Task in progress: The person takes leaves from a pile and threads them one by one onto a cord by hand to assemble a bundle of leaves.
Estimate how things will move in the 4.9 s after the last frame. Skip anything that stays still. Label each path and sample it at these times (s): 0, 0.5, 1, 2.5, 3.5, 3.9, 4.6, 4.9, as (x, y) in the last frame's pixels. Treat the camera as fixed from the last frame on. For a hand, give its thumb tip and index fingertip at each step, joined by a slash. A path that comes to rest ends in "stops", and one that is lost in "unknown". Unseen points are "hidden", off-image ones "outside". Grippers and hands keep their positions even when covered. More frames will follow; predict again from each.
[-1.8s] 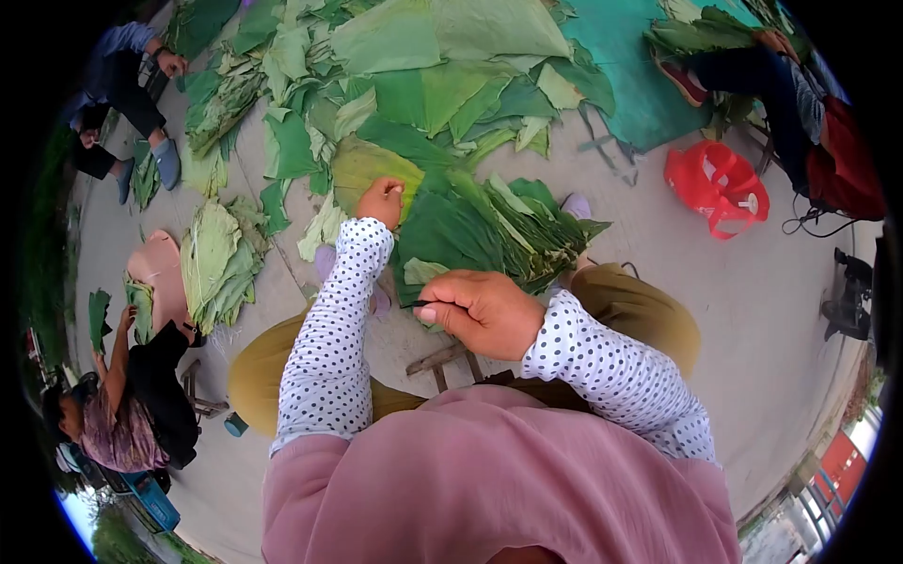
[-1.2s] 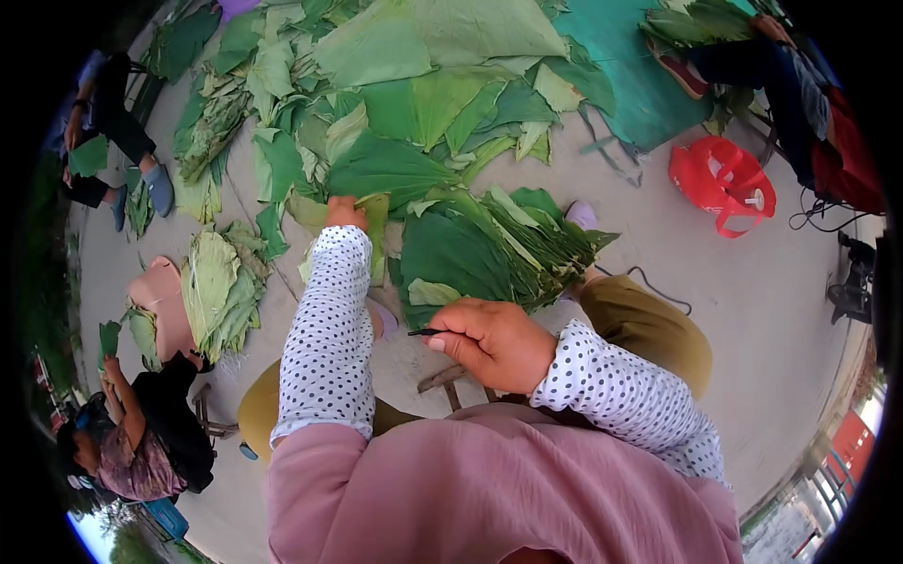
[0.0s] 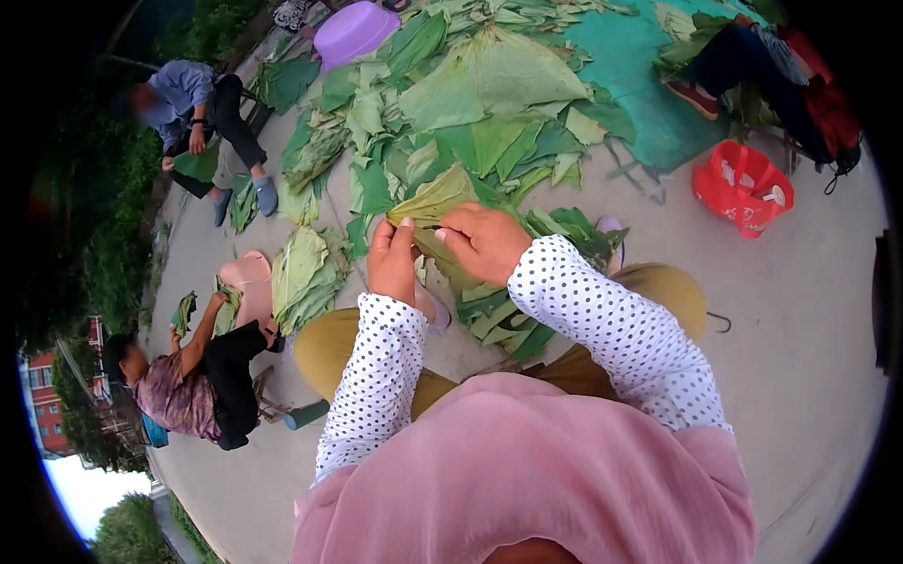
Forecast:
yellow-green leaf: (436, 211) (414, 252) (436, 252) (450, 207) (450, 207) (450, 207) (450, 207) hidden
dark green leaf: (483, 192) (483, 192) (483, 192) (483, 192) (456, 212) (406, 209) (439, 269) (456, 263)
black cord: (435, 228) (407, 231) (432, 254) (443, 251) (429, 267) (437, 210) (439, 229) (436, 234)
left hand: (404, 221)/(412, 212) (432, 242)/(440, 223) (421, 261)/(422, 251) (438, 225)/(438, 220) (419, 193)/(421, 189) (376, 193)/(382, 187) (424, 235)/(428, 230) (425, 230)/(426, 218)
right hand: (446, 233)/(448, 229) (445, 237)/(451, 234) (445, 254)/(433, 233) (449, 259)/(450, 253) (439, 264)/(438, 257) (445, 216)/(448, 218) (448, 243)/(447, 241) (446, 236)/(450, 240)

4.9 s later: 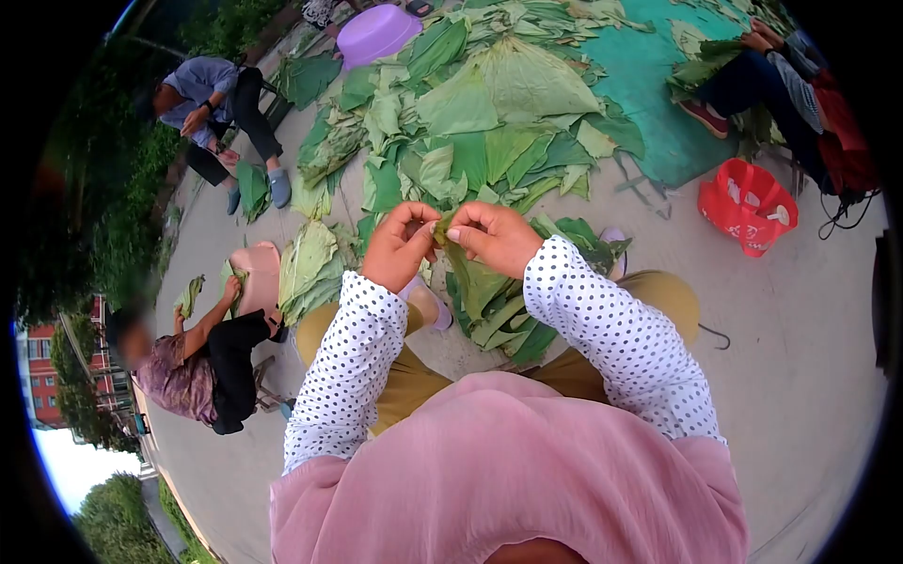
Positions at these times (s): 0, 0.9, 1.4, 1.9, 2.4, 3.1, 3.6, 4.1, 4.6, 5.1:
bundle of strung leaves: (525, 299) (525, 299) (525, 299) (525, 299) (525, 299) (526, 271) (474, 294) (398, 302) (460, 266) (444, 265)
dark green leaf: (460, 262) (458, 300) (472, 255) (479, 245) (479, 245) (474, 228) hidden hidden hidden hidden
black cord: (443, 233) (442, 250) (462, 264) (467, 253) (509, 262) (447, 245) (359, 284) (253, 317) (369, 295) (354, 299)
left hand: (433, 229)/(434, 217) (434, 254)/(435, 252) (411, 260)/(415, 261) (468, 282)/(468, 274) (499, 270)/(500, 267) (442, 245)/(447, 248) (367, 274)/(373, 282) (260, 301)/(270, 297) (375, 295)/(378, 300) (372, 297)/(375, 303)
right hand: (452, 236)/(456, 239) (450, 258)/(439, 241) (532, 272)/(516, 272) (484, 287)/(485, 281) (530, 250)/(524, 237) (611, 263)/(605, 258) (569, 241)/(575, 232) (541, 141)/(545, 140) (541, 211)/(548, 206) (514, 211)/(528, 209)

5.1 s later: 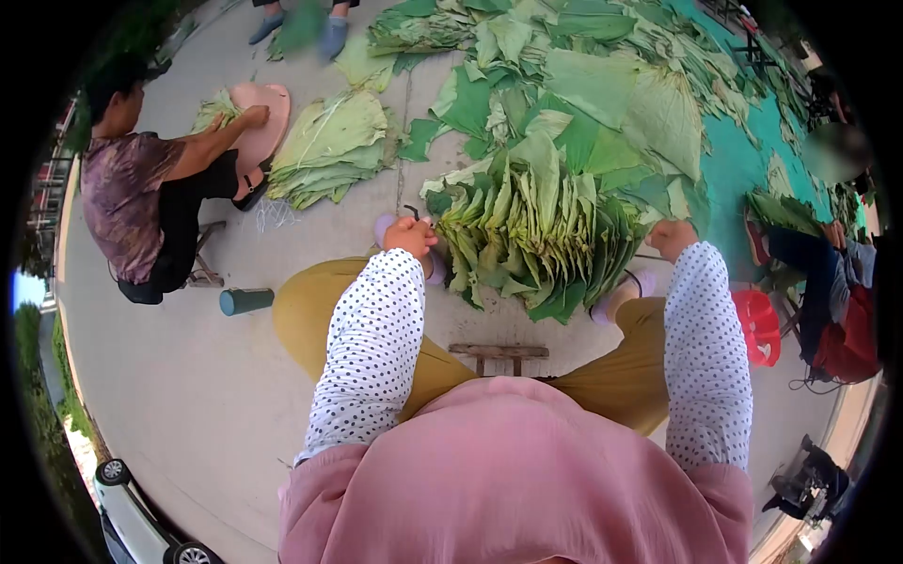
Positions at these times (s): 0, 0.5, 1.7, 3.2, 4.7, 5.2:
bundle of strung leaves: (533, 233) (522, 244) (502, 255) (527, 256) (534, 296) (545, 298)
black cord: (412, 211) (423, 232) hidden hidden (396, 182) (448, 207)
left hand: (427, 219)/(426, 227) (430, 229)/(429, 240) (420, 254)/(417, 257) (417, 219)/(417, 231) (408, 171)/(413, 175) (456, 206)/(453, 213)
right hand: (648, 238)/(656, 244) (643, 241)/(648, 241) (624, 231)/(632, 226) (634, 299)/(631, 294) (687, 281)/(682, 274) (653, 287)/(650, 286)

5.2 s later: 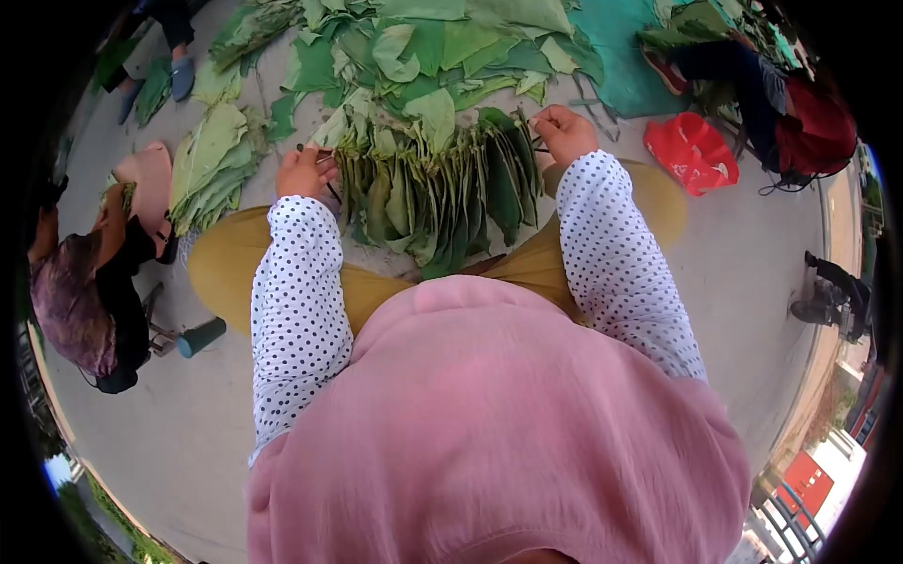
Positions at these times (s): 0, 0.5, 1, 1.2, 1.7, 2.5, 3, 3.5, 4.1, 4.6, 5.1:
bundle of strung leaves: (435, 183) (431, 141) (428, 167) (430, 169) (441, 164) stops
black cord: (303, 148) (242, 130) (321, 168) stops
left hand: (314, 144)/(316, 151) (240, 119)/(251, 124) (324, 170)/(324, 176) (325, 169)/(326, 175) (323, 168)/(320, 174) stops
right hand: (534, 127)/(534, 128) (599, 69)/(595, 68) (525, 143)/(528, 143) (525, 143)/(528, 143) (551, 145)/(542, 124) (541, 148)/(546, 134) (573, 147)/(554, 134) (540, 135)/(557, 136) (559, 161)/(534, 141) (555, 155)/(547, 145) (533, 144)/(531, 133)

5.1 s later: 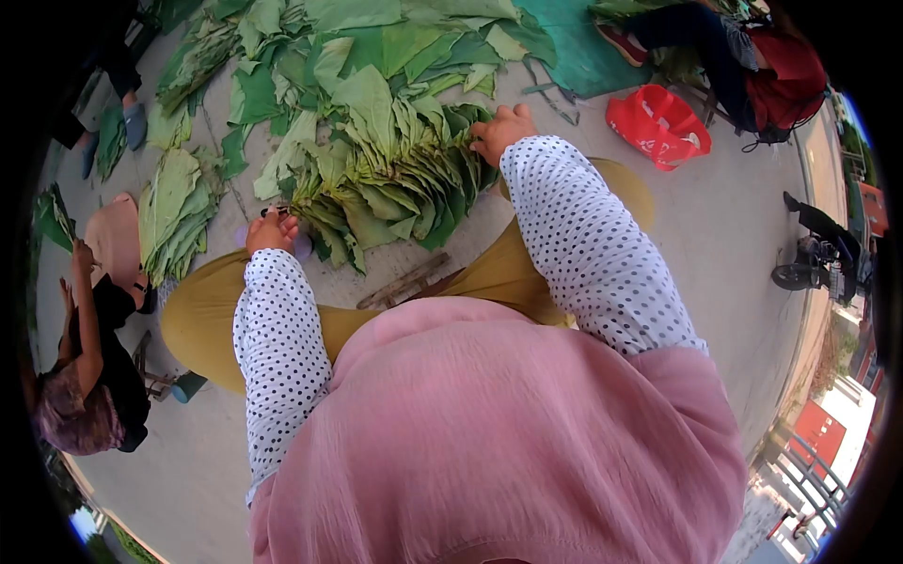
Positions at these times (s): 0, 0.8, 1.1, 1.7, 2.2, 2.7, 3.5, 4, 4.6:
right hand: (481, 146)/(479, 135) (471, 155)/(472, 137) (471, 155)/(471, 143) (488, 149)/(460, 137) (485, 149)/(477, 136) (468, 154)/(455, 139) (468, 147)/(463, 132) (468, 145)/(459, 136) (458, 149)/(448, 142)

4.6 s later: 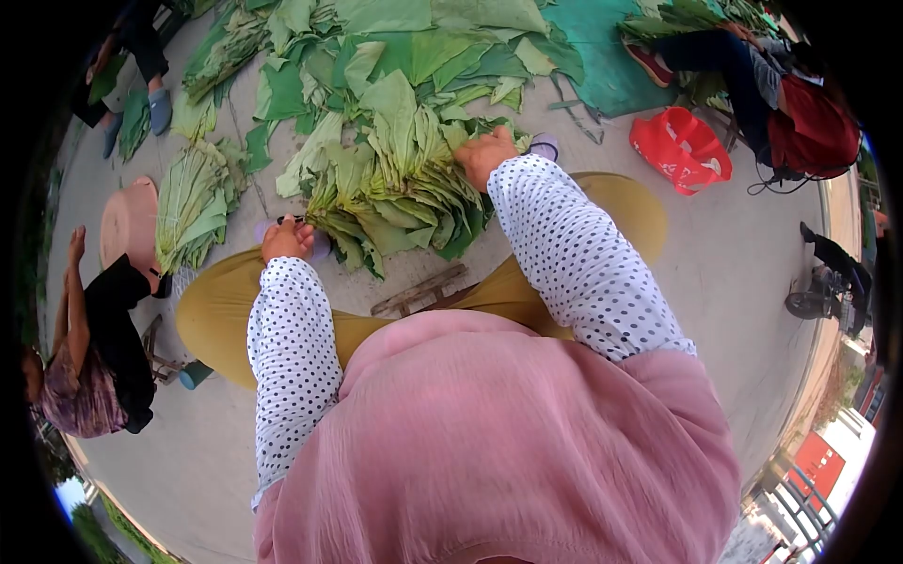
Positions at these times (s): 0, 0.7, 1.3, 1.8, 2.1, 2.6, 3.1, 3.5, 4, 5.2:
right hand: (476, 168)/(467, 159) (466, 167)/(458, 157) (444, 169)/(433, 151) (465, 158)/(460, 151) (465, 166)/(450, 160) (447, 177)/(449, 159) (466, 166)/(453, 154) (453, 168)/(451, 155) (466, 167)/(449, 156) (452, 179)/(447, 164)

